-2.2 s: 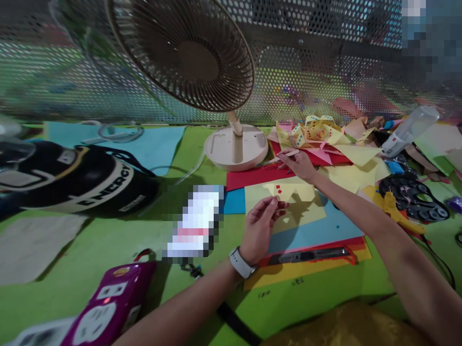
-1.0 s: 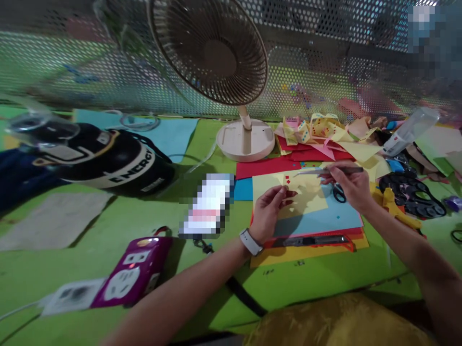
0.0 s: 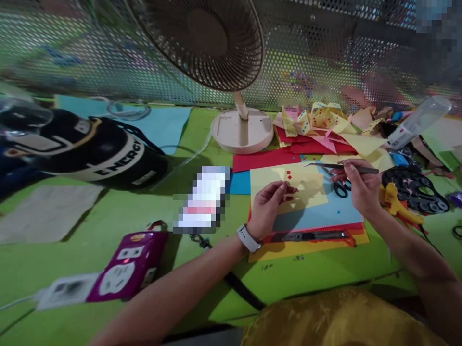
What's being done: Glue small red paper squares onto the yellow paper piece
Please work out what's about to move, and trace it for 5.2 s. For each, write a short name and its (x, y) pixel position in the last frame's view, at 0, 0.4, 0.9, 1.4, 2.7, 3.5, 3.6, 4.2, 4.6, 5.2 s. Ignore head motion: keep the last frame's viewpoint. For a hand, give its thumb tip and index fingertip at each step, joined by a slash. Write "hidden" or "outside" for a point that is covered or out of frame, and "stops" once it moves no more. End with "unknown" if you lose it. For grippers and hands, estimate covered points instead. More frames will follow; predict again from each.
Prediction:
folded yellow paper piece with red squares: (299, 177) (299, 178) (299, 177) (284, 166) (296, 176) (296, 176) (296, 176) (300, 179) (301, 180) (303, 182)
metal tweezers: (341, 167) (339, 163) (324, 150) (302, 148) (293, 149) (295, 149) (298, 148) (342, 199) (333, 207) (331, 209)
left hand: (288, 185)/(288, 185) (288, 185)/(289, 186) (288, 186)/(289, 187) (272, 174)/(273, 174) (284, 185)/(286, 187) (284, 184)/(285, 186) (284, 184)/(285, 186) (290, 187)/(292, 187) (290, 188)/(293, 189) (292, 191)/(295, 190)
right hand: (347, 165)/(343, 165) (347, 158)/(343, 160) (328, 141)/(326, 147) (303, 146)/(301, 147) (289, 149)/(288, 149) (291, 147)/(290, 149) (294, 145)/(292, 147) (333, 201)/(328, 191) (326, 210)/(327, 197) (325, 213)/(321, 200)

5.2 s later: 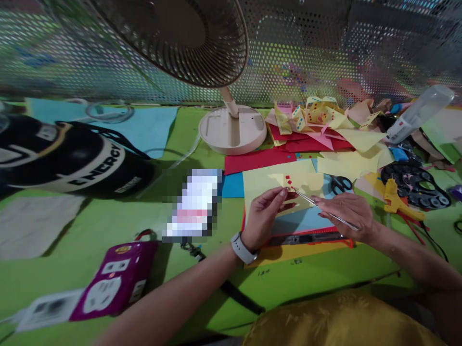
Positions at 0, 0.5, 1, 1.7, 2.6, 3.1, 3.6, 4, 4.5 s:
metal tweezers: (328, 211) (326, 212) (325, 211) (332, 196) (328, 194) (328, 194) (329, 196) (329, 192) (330, 191)
right hand: (322, 215)/(316, 204) (320, 217)/(314, 205) (320, 216)/(316, 203) (331, 200)/(324, 192) (328, 199)/(323, 191) (327, 199)/(322, 190) (327, 203)/(322, 194) (329, 196)/(324, 192) (332, 191)/(327, 188)

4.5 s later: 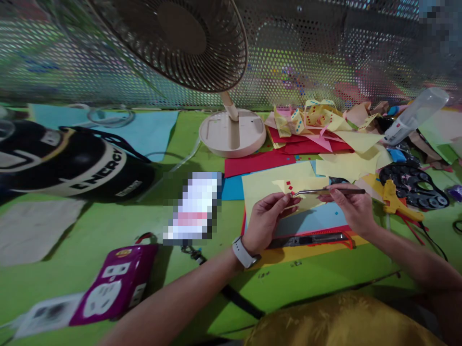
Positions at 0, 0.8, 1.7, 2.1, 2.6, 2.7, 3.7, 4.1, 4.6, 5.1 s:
folded yellow paper piece with red squares: (300, 185) (301, 186) (301, 187) (300, 187) (302, 188) (302, 188) (302, 189) (306, 197) stops
small red paper square: (292, 193) (293, 194) (293, 193) (292, 193) (294, 194) (294, 194) (293, 195) (301, 203) stops
left hand: (291, 197)/(290, 197) (292, 197)/(291, 197) (292, 197)/(290, 197) (292, 197)/(291, 197) (292, 198)/(292, 198) (292, 198)/(293, 199) (293, 198)/(292, 199) (300, 207)/(298, 206) stops
right hand: (331, 192)/(326, 190) (328, 198)/(323, 193) (330, 199)/(325, 191) (334, 195)/(329, 188) (333, 192)/(333, 184) (333, 193)/(333, 185) (338, 192)/(338, 188) (314, 202)/(313, 193) stops

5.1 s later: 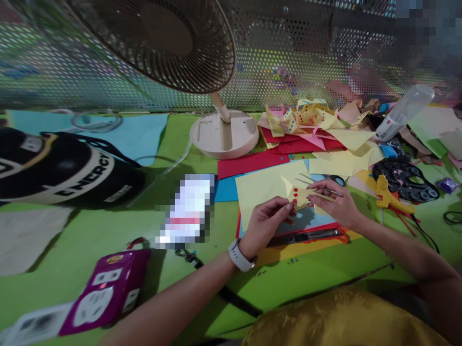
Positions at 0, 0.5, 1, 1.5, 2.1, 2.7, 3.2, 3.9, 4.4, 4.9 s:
folded yellow paper piece with red squares: (301, 194) (299, 195) (298, 197) (298, 197) (293, 197) (288, 203) (275, 200) (268, 195) stops
metal tweezers: (320, 186) (318, 188) (318, 192) (317, 191) (319, 187) (317, 195) (337, 173) (320, 202) stops
yellow hot glue gun: (386, 195) (386, 195) (386, 195) (386, 195) (386, 195) (386, 195) (386, 195) (386, 195) (378, 191) (362, 182)
small red paper square: (295, 200) (293, 201) (292, 202) (287, 201) (282, 201) (276, 207) (265, 209) (260, 200) stops
left hand: (296, 205)/(294, 206) (295, 207)/(292, 207) (294, 205)/(291, 211) (294, 205)/(288, 214) (303, 215)/(298, 209) (304, 219)/(296, 217) (293, 203)/(289, 203) (289, 197)/(288, 197) stops
right hand: (309, 198)/(309, 190) (307, 201)/(308, 192) (307, 204)/(307, 194) (307, 202)/(306, 194) (309, 200)/(309, 190) (311, 204)/(304, 201) (340, 174)/(324, 159) (355, 207)/(336, 199) (394, 203)/(388, 191) (360, 194)/(354, 190)

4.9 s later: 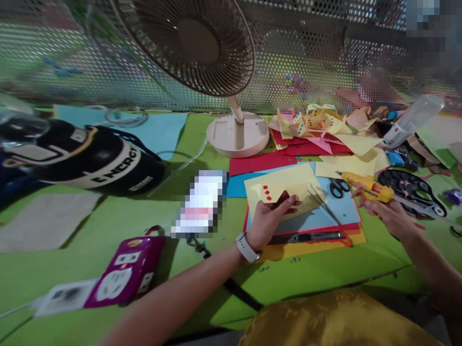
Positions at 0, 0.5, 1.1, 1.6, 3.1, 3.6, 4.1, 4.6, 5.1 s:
yellow hot glue gun: (367, 187) (350, 195) (327, 205) (328, 205) (327, 206) (326, 206) (357, 198) (382, 191) (382, 191)

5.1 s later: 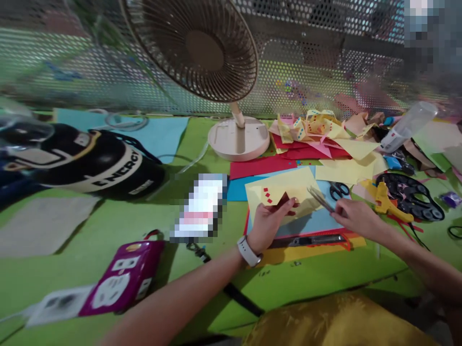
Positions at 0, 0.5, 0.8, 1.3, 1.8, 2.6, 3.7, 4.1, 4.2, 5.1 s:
metal tweezers: (323, 201) (331, 170) (319, 171) (286, 152) (280, 157) (293, 154) (313, 157) (310, 158) stops
right hand: (333, 213)/(337, 215) (336, 168)/(336, 166) (313, 168)/(317, 171) (277, 153)/(275, 152) (272, 159)/(269, 158) (286, 155)/(283, 158) (308, 152)/(306, 157) (306, 151)/(307, 160) (306, 151)/(307, 160) (303, 150)/(305, 155)

